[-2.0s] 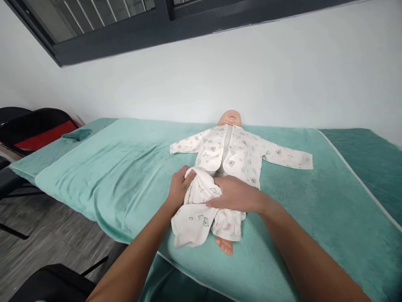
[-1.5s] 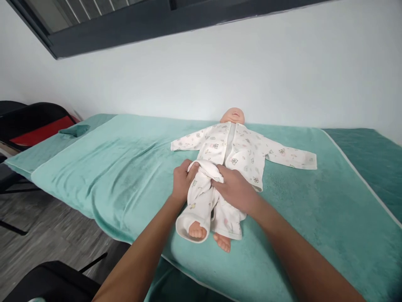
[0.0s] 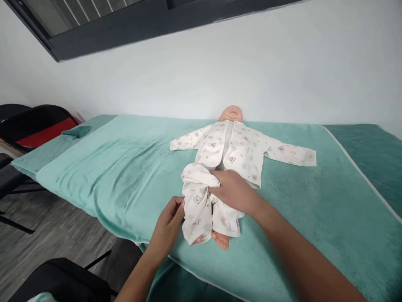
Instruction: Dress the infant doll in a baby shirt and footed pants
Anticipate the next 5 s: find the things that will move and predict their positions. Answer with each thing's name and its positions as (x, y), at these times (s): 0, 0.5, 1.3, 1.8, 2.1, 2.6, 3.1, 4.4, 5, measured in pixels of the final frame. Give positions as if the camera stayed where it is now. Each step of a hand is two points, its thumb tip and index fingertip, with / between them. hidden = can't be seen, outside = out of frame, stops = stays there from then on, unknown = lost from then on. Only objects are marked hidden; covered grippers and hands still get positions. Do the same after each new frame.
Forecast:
white printed baby pants: (203, 204) (207, 198) (212, 201) (214, 204) (214, 204) (216, 196) (216, 200) stops
white printed baby shirt: (240, 148) (240, 148) (237, 140) (239, 139) (240, 139) (243, 139) (241, 139) (253, 143) (253, 143)
left hand: (185, 201)/(190, 204) (191, 184)/(188, 179) (196, 169)/(196, 176) (195, 187)/(202, 184) (197, 180)/(198, 183) (207, 160)/(204, 163) (219, 166)/(217, 155) (190, 161)/(192, 163) (194, 175)/(192, 175)
right hand: (212, 184)/(212, 190) (213, 179)/(210, 184) (227, 157)/(233, 161) (225, 168)/(228, 161) (232, 159)/(231, 163) (235, 155)/(238, 160) (231, 159)/(233, 162) (251, 176)/(252, 177) (242, 179)/(247, 184)

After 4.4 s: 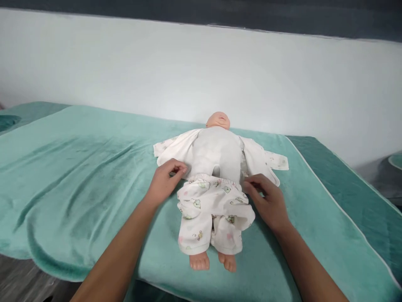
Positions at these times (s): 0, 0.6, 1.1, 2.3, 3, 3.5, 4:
white printed baby pants: (214, 208) (215, 209) (211, 196) stops
infant doll: (216, 159) (216, 159) (216, 159) (218, 146) stops
left hand: (183, 169)/(184, 170) (191, 185)/(188, 184) (194, 154)/(189, 156) (200, 158)/(203, 155) (199, 157)/(198, 158) (200, 161)/(197, 157) (196, 161)/(194, 156)
right hand: (248, 183)/(247, 183) (240, 187)/(244, 191) (241, 156)/(247, 162) (236, 166)/(233, 166) (232, 161)/(233, 156) (232, 162)/(230, 154) (232, 163)/(231, 160)

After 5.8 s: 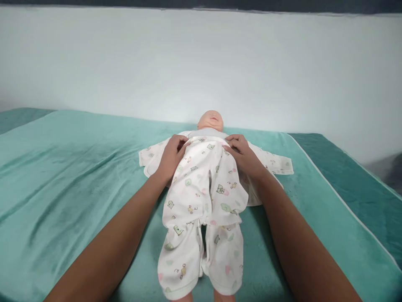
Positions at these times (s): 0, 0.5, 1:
left hand: (189, 143)/(188, 144) (191, 132)/(188, 137) (192, 141)/(201, 136)
right hand: (224, 145)/(228, 153) (229, 137)/(228, 144) (227, 140)/(220, 136)

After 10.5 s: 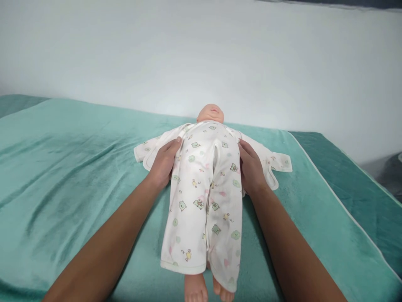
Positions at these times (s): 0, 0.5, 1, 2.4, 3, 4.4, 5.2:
white printed baby pants: (205, 196) (206, 193) (205, 196) (205, 194) (206, 202) (207, 204) (210, 206)
left hand: (183, 138)/(188, 146) (185, 141)/(188, 143) (187, 142)/(184, 143) (188, 134)/(195, 130) (173, 258)/(180, 244) outside/(220, 283) (207, 287)/(221, 290)
right hand: (237, 143)/(232, 137) (237, 142)/(233, 142) (236, 142)/(233, 143) (227, 131)/(220, 127) (228, 278)/(226, 260) (238, 275)/(235, 259) (249, 298)/outside

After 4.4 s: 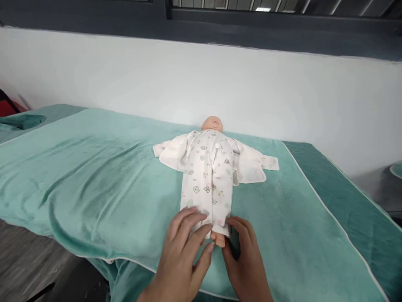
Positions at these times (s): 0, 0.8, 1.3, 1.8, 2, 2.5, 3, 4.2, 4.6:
left hand: (204, 244)/(214, 226) (205, 232)/(214, 234) (194, 239)/(201, 228) (189, 245)/(198, 243) (181, 205)/(185, 201) (199, 170)/(202, 161) (196, 172)/(194, 174) (193, 178)/(188, 186) (185, 178)/(184, 187)
right hand: (228, 234)/(226, 220) (233, 242)/(230, 241) (228, 250)/(228, 250) (234, 242)/(231, 247) (240, 205)/(234, 199) (228, 181)/(225, 181) (234, 184)/(226, 187) (236, 189)/(237, 196) (236, 187)/(237, 195)

